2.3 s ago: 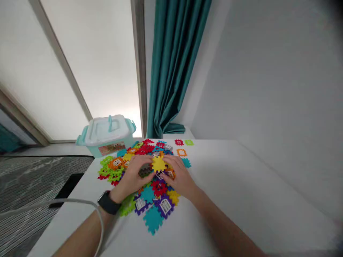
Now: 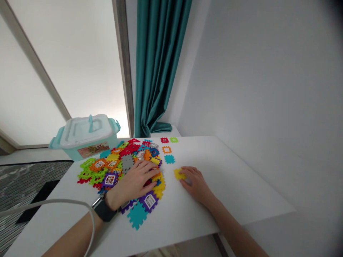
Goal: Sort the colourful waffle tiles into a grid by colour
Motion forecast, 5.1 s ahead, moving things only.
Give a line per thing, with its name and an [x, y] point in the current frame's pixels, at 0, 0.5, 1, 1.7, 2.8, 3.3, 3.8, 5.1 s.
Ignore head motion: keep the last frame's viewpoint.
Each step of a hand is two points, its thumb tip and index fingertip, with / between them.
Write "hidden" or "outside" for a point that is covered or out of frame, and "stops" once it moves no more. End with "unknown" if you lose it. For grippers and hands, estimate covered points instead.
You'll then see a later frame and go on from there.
yellow solid waffle tile: [179, 174] [183, 171] [183, 161] [181, 158] stops
left hand: [155, 183]/[161, 176] [176, 193]/[177, 186] [174, 195]/[178, 184] [174, 195]/[177, 185] [175, 195]/[177, 185] [175, 195]/[177, 185] [174, 195]/[177, 185] [131, 165]/[133, 164]
right hand: [182, 180]/[179, 174] [186, 176]/[183, 172] [186, 165]/[183, 162] [184, 163]/[181, 159] [184, 164]/[181, 157] [182, 173]/[179, 161] [182, 173]/[179, 162] [158, 171]/[147, 170]

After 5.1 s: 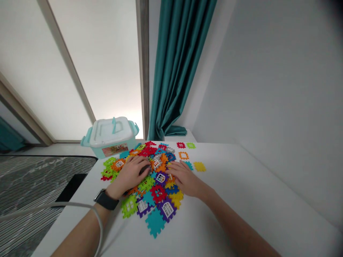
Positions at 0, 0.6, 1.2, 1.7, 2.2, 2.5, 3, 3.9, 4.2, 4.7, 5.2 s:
grey tile with white window: [157, 163] [157, 163] [158, 164] [155, 165] [155, 165] [156, 165] [155, 166] [159, 170] [157, 172] [155, 172] [157, 169]
left hand: [149, 169]/[151, 167] [149, 171]/[151, 166] [150, 173]/[151, 167] [152, 174]/[150, 161] [149, 171]/[150, 160] [149, 172]/[150, 160] [150, 173]/[150, 161] [151, 168]/[152, 171] [151, 168]/[151, 173] [151, 168]/[149, 173] [151, 168]/[151, 171]
right hand: [175, 177]/[164, 174] [161, 169]/[156, 165] [162, 167]/[159, 166] [161, 170]/[158, 166] [161, 171]/[157, 165] [161, 173]/[156, 167] [162, 172]/[157, 166] [164, 166]/[163, 168] [163, 166]/[162, 170] [163, 167]/[162, 171] [166, 169]/[162, 169]

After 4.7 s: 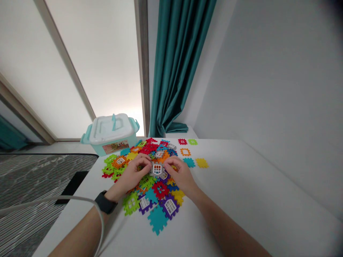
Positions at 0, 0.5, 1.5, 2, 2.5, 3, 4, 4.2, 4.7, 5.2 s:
grey tile with white window: [157, 169] [158, 166] [157, 167] [162, 167] [191, 159] [201, 149] [198, 151] stops
left hand: [152, 165]/[150, 170] [153, 165]/[153, 168] [154, 174]/[152, 162] [159, 176]/[157, 163] [181, 175]/[182, 174] [194, 187]/[191, 187] stops
right hand: [164, 164]/[164, 168] [167, 166]/[164, 166] [161, 174]/[157, 162] [164, 174]/[161, 168] [189, 164]/[187, 159] [200, 155]/[200, 152] [201, 156]/[196, 156] stops

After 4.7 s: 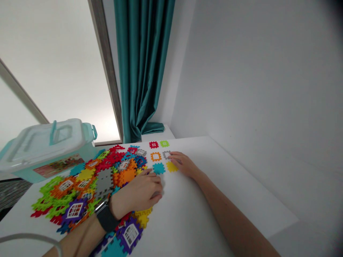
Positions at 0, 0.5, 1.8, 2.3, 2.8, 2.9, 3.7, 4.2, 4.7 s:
grey solid waffle tile: [105, 178] [105, 178] [105, 178] [105, 178] [105, 183] [106, 183] [114, 187] [118, 180] [118, 182]
left hand: [161, 197]/[159, 199] [161, 198]/[159, 198] [107, 181]/[113, 174] [109, 191]/[112, 179] [110, 192]/[110, 173] [111, 193]/[108, 174] [116, 200]/[114, 175] [112, 192]/[110, 177] [112, 194]/[112, 178]
right hand: [171, 160]/[167, 158] [171, 161]/[167, 158] [135, 178]/[129, 178] [125, 184]/[121, 180] [126, 183]/[121, 180] [125, 185]/[119, 178] [122, 192]/[119, 181] [126, 186]/[123, 175] [123, 192]/[120, 172]

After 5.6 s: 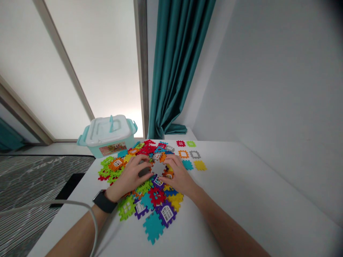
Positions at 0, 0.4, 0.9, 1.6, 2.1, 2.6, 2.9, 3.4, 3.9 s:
left hand: [152, 173]/[152, 168] [148, 168]/[153, 164] [148, 170]/[154, 165] [153, 179]/[153, 166] [153, 177]/[153, 164] [151, 171]/[152, 172] [152, 168]/[152, 171] stops
right hand: [159, 178]/[162, 166] [161, 174]/[163, 170] [159, 180]/[158, 165] [158, 180]/[159, 165] [159, 179]/[157, 165] [161, 172]/[159, 172] [161, 168]/[158, 172] [163, 167]/[160, 169] [163, 169]/[161, 170]

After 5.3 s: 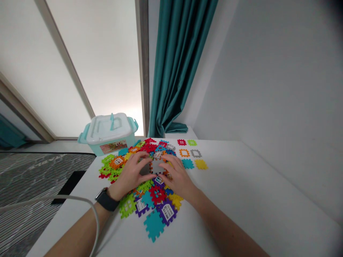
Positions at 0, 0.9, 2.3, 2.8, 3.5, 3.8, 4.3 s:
grey solid waffle tile: [158, 166] [195, 176] [213, 184] [218, 170] [214, 164] stops
left hand: [155, 175]/[152, 162] [186, 185]/[189, 179] [197, 195]/[199, 196] stops
right hand: [161, 174]/[157, 167] [199, 182]/[194, 179] [220, 199]/[210, 188] [223, 185]/[216, 173] [217, 178]/[211, 166] [218, 178]/[211, 166] [216, 181]/[211, 168]

